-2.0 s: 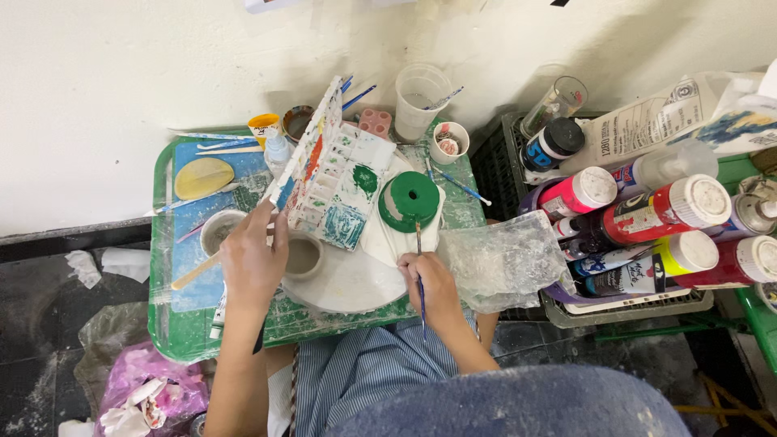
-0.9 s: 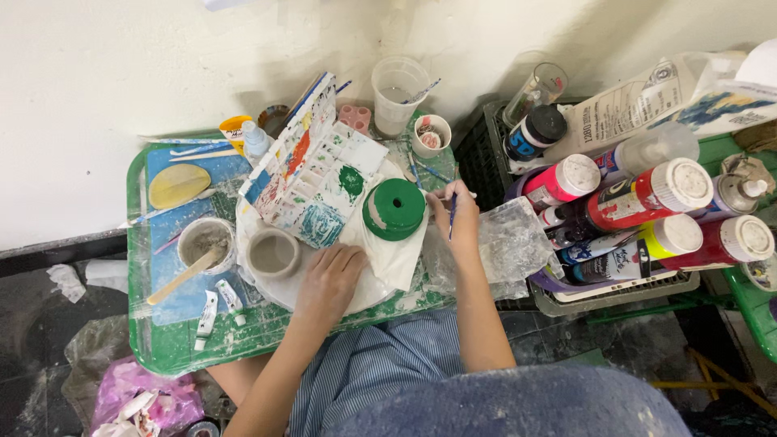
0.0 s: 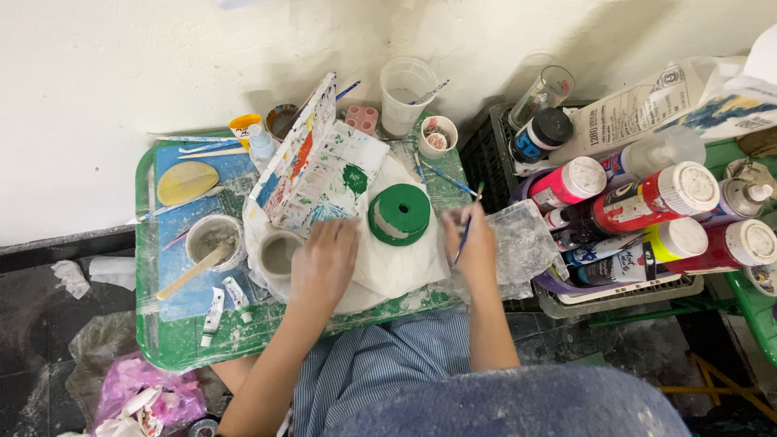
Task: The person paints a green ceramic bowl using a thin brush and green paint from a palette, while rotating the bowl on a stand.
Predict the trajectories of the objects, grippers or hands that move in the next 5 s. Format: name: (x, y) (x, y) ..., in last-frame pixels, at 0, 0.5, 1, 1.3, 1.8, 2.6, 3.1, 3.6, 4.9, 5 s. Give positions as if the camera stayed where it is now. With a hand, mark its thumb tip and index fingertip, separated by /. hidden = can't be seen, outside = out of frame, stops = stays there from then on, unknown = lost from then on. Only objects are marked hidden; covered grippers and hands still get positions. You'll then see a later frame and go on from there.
thin blue paintbrush: (467, 226) (467, 245) (468, 215) (467, 227) (466, 227) (451, 250) (464, 240) (442, 223) (429, 304) (435, 303)
green ceramic bowl: (399, 214) (398, 209) (396, 205) (395, 203) (394, 210) (387, 244) (391, 237) (376, 240) (370, 237) (370, 237)
white paper towel: (396, 255) (398, 251) (398, 247) (397, 244) (397, 252) (391, 286) (394, 278) (384, 279) (389, 270) (389, 270)
small gray clay pot: (280, 255) (283, 254) (286, 265) (289, 267) (289, 264) (265, 239) (270, 243) (266, 241) stops
small pale blue spray bottle: (261, 144) (257, 143) (249, 162) (247, 165) (250, 161) (272, 129) stops
left hand: (358, 237)/(354, 226) (350, 212)/(349, 205) (340, 250)/(341, 238) (354, 257)/(356, 241) (357, 261)/(355, 243) (343, 251)/(336, 250) (347, 258)/(341, 252) (338, 275)/(332, 271) (346, 297)/(348, 286) (346, 297)/(347, 286)
right hand: (444, 215)/(463, 223) (444, 238)/(462, 240) (442, 211)/(462, 211) (441, 220)/(461, 222) (440, 220)/(461, 220) (423, 245)/(445, 239) (433, 234)/(455, 233) (410, 215)/(433, 214) (412, 292)/(411, 290) (415, 289)/(414, 288)

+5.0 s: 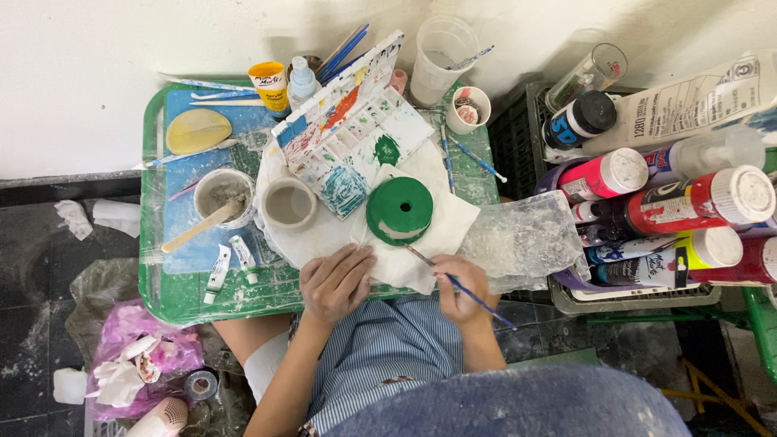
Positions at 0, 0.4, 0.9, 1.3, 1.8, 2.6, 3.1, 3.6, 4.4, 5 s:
thin blue paintbrush: (459, 285) (450, 288) (466, 288) (452, 298) (495, 258) (453, 296) (472, 289) (476, 285) (453, 291) (423, 296)
right hand: (439, 269)/(439, 268) (434, 272)/(433, 271) (450, 273)/(448, 270) (440, 282)/(440, 279) (485, 252)/(478, 248) (438, 283)/(435, 278) (454, 275)/(448, 272) (454, 270)/(451, 269) (437, 273)/(434, 270) (402, 272)/(401, 265)

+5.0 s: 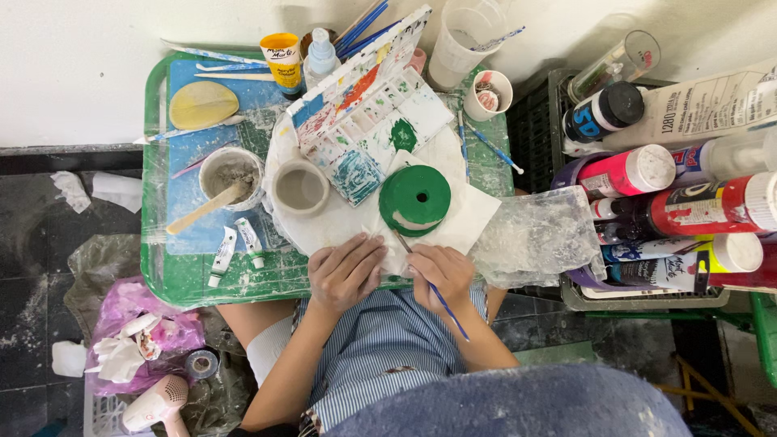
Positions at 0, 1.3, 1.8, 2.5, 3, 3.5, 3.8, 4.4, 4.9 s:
thin blue paintbrush: (431, 286) (429, 281) (422, 203) (365, 175) (377, 141) (390, 170) (492, 200) (478, 275) (464, 274)
right hand: (411, 261)/(410, 254) (408, 255)/(406, 249) (393, 202)/(400, 201) (361, 196)/(375, 191) (356, 169)/(377, 169) (363, 173)/(386, 173) (458, 194)/(454, 197) (451, 258)/(451, 255) (436, 252)/(436, 250)

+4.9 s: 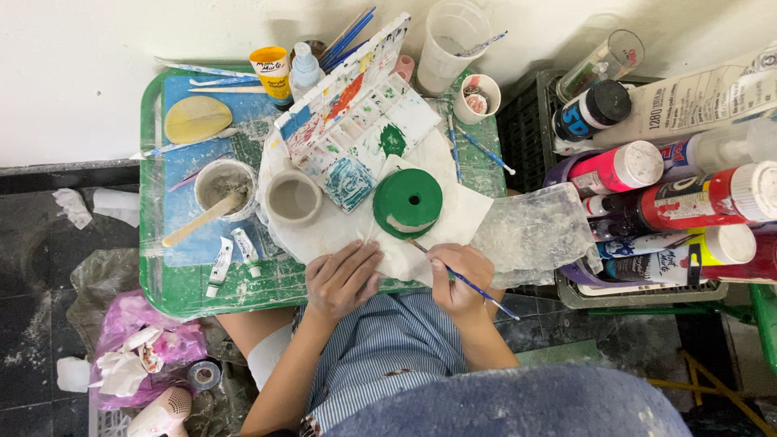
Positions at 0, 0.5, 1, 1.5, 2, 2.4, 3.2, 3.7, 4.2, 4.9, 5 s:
thin blue paintbrush: (459, 276) (473, 275) (502, 254) (470, 176) (424, 81) (546, 9) outside (299, 22) outside (456, 278) (454, 277)
green ceramic bowl: (408, 203) (408, 203) (408, 203) (408, 203) (408, 203) (408, 203) (390, 217) (390, 219) (390, 219) (408, 209) (412, 209)
white folding paint palette: (357, 117) (357, 117) (357, 117) (357, 117) (357, 117) (357, 117) (400, 127) (395, 134) (395, 134) (384, 120) (379, 120)
white paper towel: (425, 239) (425, 239) (425, 239) (425, 239) (425, 239) (425, 239) (391, 254) (392, 257) (392, 257) (416, 247) (421, 247)
small gray clay pot: (294, 198) (294, 198) (294, 198) (294, 198) (294, 198) (294, 198) (306, 141) (312, 137) (312, 137) (302, 170) (303, 180)
small pale blue spray bottle: (305, 69) (305, 69) (305, 69) (305, 69) (305, 69) (305, 69) (368, 44) (358, 49) (348, 55) (345, 52) (336, 59)
left hand: (377, 266)/(377, 255) (376, 266)/(378, 253) (376, 269)/(378, 255) (385, 273)/(384, 255) (336, 270)/(327, 259) (316, 252)/(295, 235) (316, 237)/(294, 217) (313, 237)/(293, 213) (314, 240)/(296, 221) (339, 274)/(333, 261) (349, 278)/(343, 265)
right hand: (431, 255)/(431, 253) (451, 259)/(447, 257) (487, 243)/(479, 243) (467, 169)/(457, 164) (447, 76)/(445, 71) (586, 10)/(578, 8) outside (301, 36)/(300, 29) outside (462, 278)/(477, 282) (460, 277)/(475, 282)

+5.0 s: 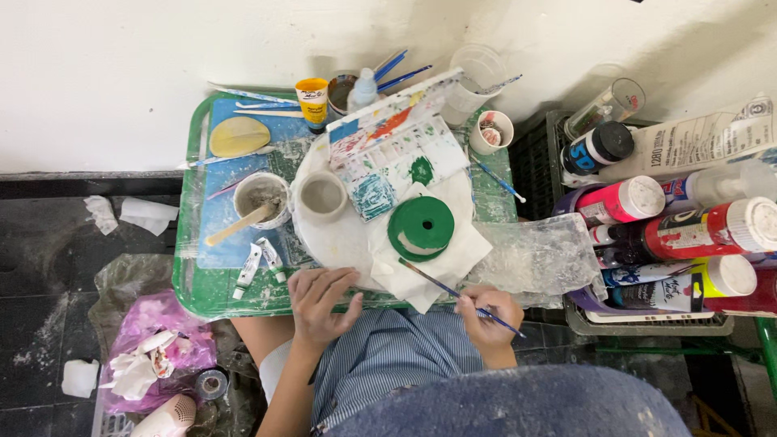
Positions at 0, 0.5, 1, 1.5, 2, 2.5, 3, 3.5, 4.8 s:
thin blue paintbrush: (459, 295) (480, 284) (501, 271) (489, 274) (518, 264) (483, 272) (486, 262) (484, 270) (511, 261)
green ceramic bowl: (421, 228) (422, 214) stops
white folding paint palette: (395, 144) (366, 138) stops
white paper towel: (429, 265) (434, 251) stops
small gray clay pot: (322, 195) (317, 216) stops
small pale blue spray bottle: (363, 90) (326, 102) stops
left hand: (359, 291)/(354, 277) (395, 301)/(393, 278) stops
right hand: (465, 295)/(479, 300) (482, 286)/(484, 282) (520, 278)/(508, 275) (496, 276)/(486, 275) (540, 271)/(526, 268) (504, 276)/(490, 275) (501, 263)/(492, 264) (499, 271)/(484, 268) (539, 273)/(521, 267)

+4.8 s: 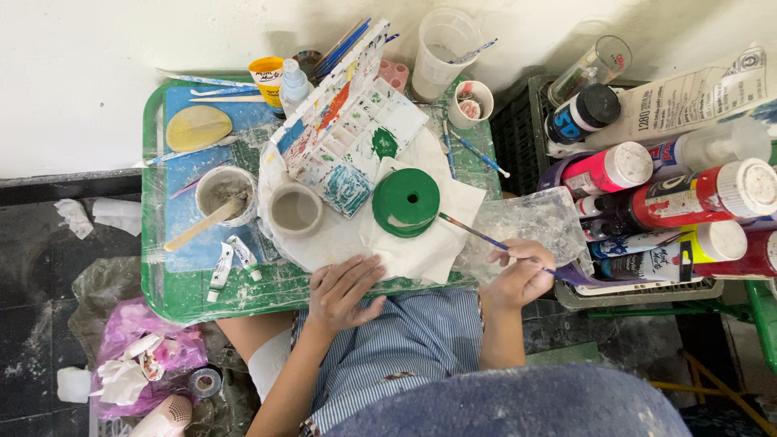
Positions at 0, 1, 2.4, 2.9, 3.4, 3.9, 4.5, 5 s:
thin blue paintbrush: (505, 248) (458, 267) (503, 263) (298, 2) outside outside outside outside
dark jar of blue brushes: (308, 64) (308, 64) (308, 64) (308, 64) (308, 64) (308, 64) (332, 80) (323, 38)
left hand: (384, 292)/(380, 270) (387, 294)/(382, 270) (388, 295)/(384, 271) (393, 295)/(391, 269) (339, 312)/(335, 290) (243, 80)/(237, 41) (319, 101)/(323, 75) (325, 76)/(306, 26)
right hand: (535, 259)/(516, 253) (475, 275)/(455, 268) (525, 266)/(519, 257) outside outside outside outside outside

